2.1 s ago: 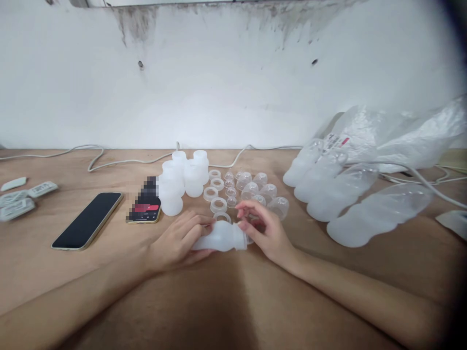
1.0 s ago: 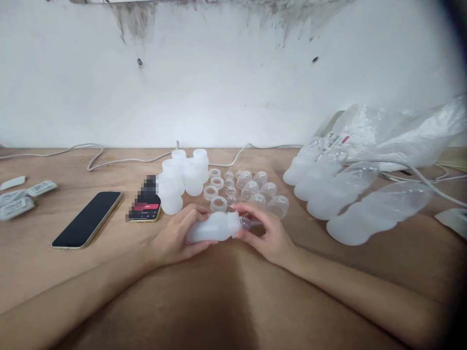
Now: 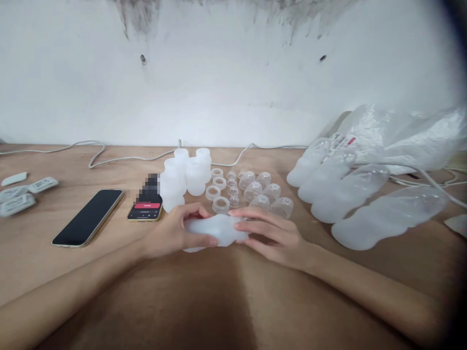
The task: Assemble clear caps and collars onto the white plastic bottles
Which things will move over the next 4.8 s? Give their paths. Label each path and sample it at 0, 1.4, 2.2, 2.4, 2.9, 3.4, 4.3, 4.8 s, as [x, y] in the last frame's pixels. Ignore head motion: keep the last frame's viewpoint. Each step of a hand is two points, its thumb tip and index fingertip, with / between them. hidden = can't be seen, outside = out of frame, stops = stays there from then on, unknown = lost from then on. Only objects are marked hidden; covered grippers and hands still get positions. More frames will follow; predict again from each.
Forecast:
white plastic bottle: [212, 230] [215, 226] [208, 217] [207, 217] [207, 216] [205, 215] [206, 219] [205, 220]
clear collar with teat: [240, 228] [245, 224] [233, 208] [233, 207] [232, 207] [229, 202] [231, 210] [231, 213]
clear dome cap: [282, 207] [282, 207] [282, 207] [284, 209] [288, 214] [270, 196] [248, 207] [249, 208]
left hand: [218, 241]/[211, 226] [217, 242]/[224, 215] [212, 230]/[210, 205] [211, 229]/[211, 205] [210, 229]/[209, 205] [209, 225]/[208, 202] [211, 232]/[211, 205] [211, 234]/[211, 205]
right hand: [242, 238]/[233, 227] [240, 239]/[236, 214] [282, 197]/[283, 183] [283, 207]/[282, 196] [290, 217]/[284, 210] [273, 204]/[268, 189] [250, 220]/[246, 202] [251, 220]/[245, 204]

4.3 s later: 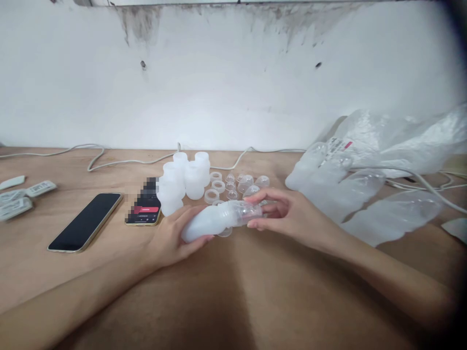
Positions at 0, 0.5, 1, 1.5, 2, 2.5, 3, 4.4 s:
white plastic bottle: [204, 224] [203, 225] [203, 229] [203, 229] [205, 233] [205, 237] [210, 235] [285, 178]
clear collar with teat: [229, 214] [229, 217] [229, 221] [229, 222] [230, 226] [232, 231] [236, 225] [294, 159]
clear dome cap: [246, 212] [246, 213] [244, 218] [245, 218] [245, 224] [246, 228] [252, 223] [299, 153]
left hand: [209, 236]/[209, 209] [209, 238]/[210, 209] [207, 240]/[211, 213] [206, 242]/[211, 215] [207, 245]/[212, 219] [207, 249]/[214, 222] [212, 251]/[215, 217] [206, 239]/[212, 215]
right hand: [248, 225]/[245, 206] [249, 225]/[243, 208] [248, 229]/[240, 211] [246, 230]/[236, 209] [241, 236]/[235, 216] [240, 242]/[234, 220] [243, 236]/[236, 213] [292, 158]/[307, 157]

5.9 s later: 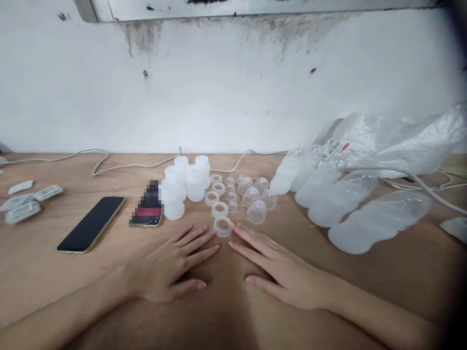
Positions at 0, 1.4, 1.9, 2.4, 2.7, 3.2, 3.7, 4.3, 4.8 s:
clear collar ring: [223, 227] [224, 229] [221, 228] [215, 218] [215, 217] [220, 216] [217, 208] [221, 216] [220, 217]
clear silicone teat: [233, 205] [233, 205] [237, 209] [231, 240] [228, 236] [231, 229] [230, 222] [227, 222] [223, 221]
left hand: [203, 288]/[223, 248] [223, 239]/[226, 229] [218, 236]/[220, 232] [214, 224]/[215, 222] [213, 224]/[215, 222] [216, 223]/[218, 221] [210, 215]/[211, 214] [218, 224]/[221, 214] [219, 227]/[223, 211]
right hand: [252, 278]/[231, 243] [236, 200]/[235, 196] [242, 207]/[241, 208] [231, 243]/[226, 235] [229, 242]/[222, 234] [226, 234]/[223, 224] [221, 227]/[228, 217] [221, 227]/[226, 221] [228, 220]/[228, 225]

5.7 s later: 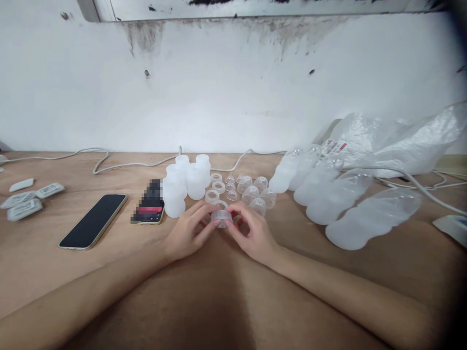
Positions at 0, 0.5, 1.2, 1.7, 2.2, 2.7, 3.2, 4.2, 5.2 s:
clear collar ring: [221, 218] [222, 220] [222, 224] [217, 231] [218, 227] [218, 227] [217, 226] [212, 224] [215, 221]
clear silicone teat: [222, 218] [222, 216] [222, 219] [220, 229] [223, 226] [223, 225] [223, 225] [221, 225] [226, 220]
left hand: [217, 221]/[222, 213] [217, 224]/[220, 217] [214, 226]/[216, 225] [216, 224]/[217, 225] [216, 228]/[225, 219] [225, 238]/[226, 219] [223, 237]/[225, 219] [218, 237]/[219, 220] [223, 235]/[222, 216]
right hand: [227, 221]/[225, 216] [229, 223]/[225, 221] [229, 227]/[229, 226] [225, 227]/[227, 232] [227, 224]/[235, 237] [228, 223]/[235, 237] [229, 228]/[238, 240] [229, 223]/[234, 237] [224, 226]/[230, 221]

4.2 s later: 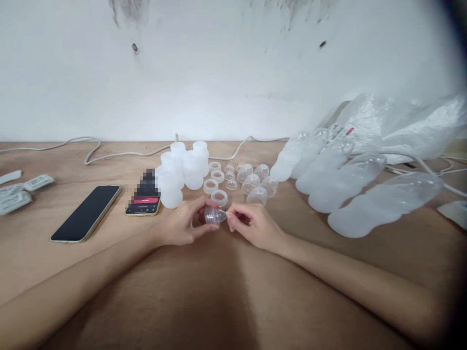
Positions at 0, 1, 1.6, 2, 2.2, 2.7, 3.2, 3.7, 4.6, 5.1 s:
clear collar ring: [211, 215] [214, 212] [213, 195] [220, 204] [217, 201] [225, 209] [225, 215] [223, 216] [218, 211] [219, 212]
clear silicone teat: [220, 216] [225, 211] [223, 210] [223, 211] [219, 205] [225, 212] [225, 216] [223, 218] [227, 215] [227, 215]
left hand: [217, 228]/[218, 211] [222, 226]/[221, 206] [218, 199]/[210, 193] [224, 215]/[219, 195] [223, 211]/[219, 196] [222, 201]/[226, 203] [225, 212]/[225, 209] [225, 210]/[221, 211] [230, 223]/[229, 208] [228, 224]/[227, 207]
right hand: [229, 214]/[233, 228] [224, 216]/[229, 211] [222, 217]/[224, 201] [224, 217]/[232, 196] [225, 215]/[225, 197] [227, 207]/[226, 200] [224, 213]/[224, 209] [226, 211]/[221, 211] [231, 222]/[243, 230] [233, 220]/[243, 231]

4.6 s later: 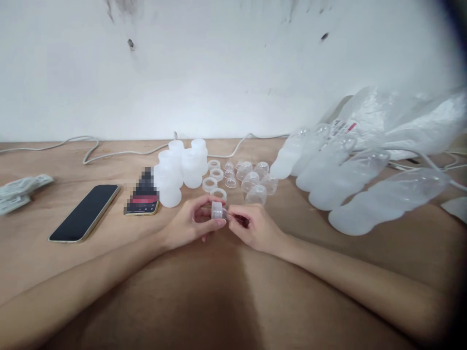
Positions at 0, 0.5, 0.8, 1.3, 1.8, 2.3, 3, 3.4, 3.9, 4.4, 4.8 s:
clear collar ring: [217, 210] [217, 211] [216, 211] [214, 211] [214, 211] [217, 215] [228, 210] [231, 206] [223, 211] [223, 207] [224, 207]
clear silicone teat: [225, 214] [226, 214] [225, 215] [224, 213] [224, 214] [226, 216] [240, 209] [242, 205] [235, 213] [233, 207] [235, 207]
white plastic bottle: [169, 188] [169, 188] [169, 188] [169, 188] [169, 188] [169, 188] [166, 186] [196, 207] [202, 210] stops
left hand: [228, 222]/[227, 206] [227, 222]/[226, 206] [225, 221]/[224, 206] [223, 214]/[220, 205] [223, 214]/[220, 205] [223, 210]/[221, 202] [176, 175]/[149, 160] [200, 213]/[197, 193] [211, 226]/[204, 197] [204, 218]/[209, 193] [205, 219]/[212, 195]
right hand: [230, 220]/[242, 228] [231, 218]/[242, 229] [232, 222]/[243, 233] [231, 214]/[242, 226] [232, 218]/[244, 234] [218, 228]/[216, 203] [226, 222]/[227, 199] [230, 218]/[229, 192] [223, 223]/[221, 201] [222, 218]/[220, 197] [220, 216]/[223, 201]

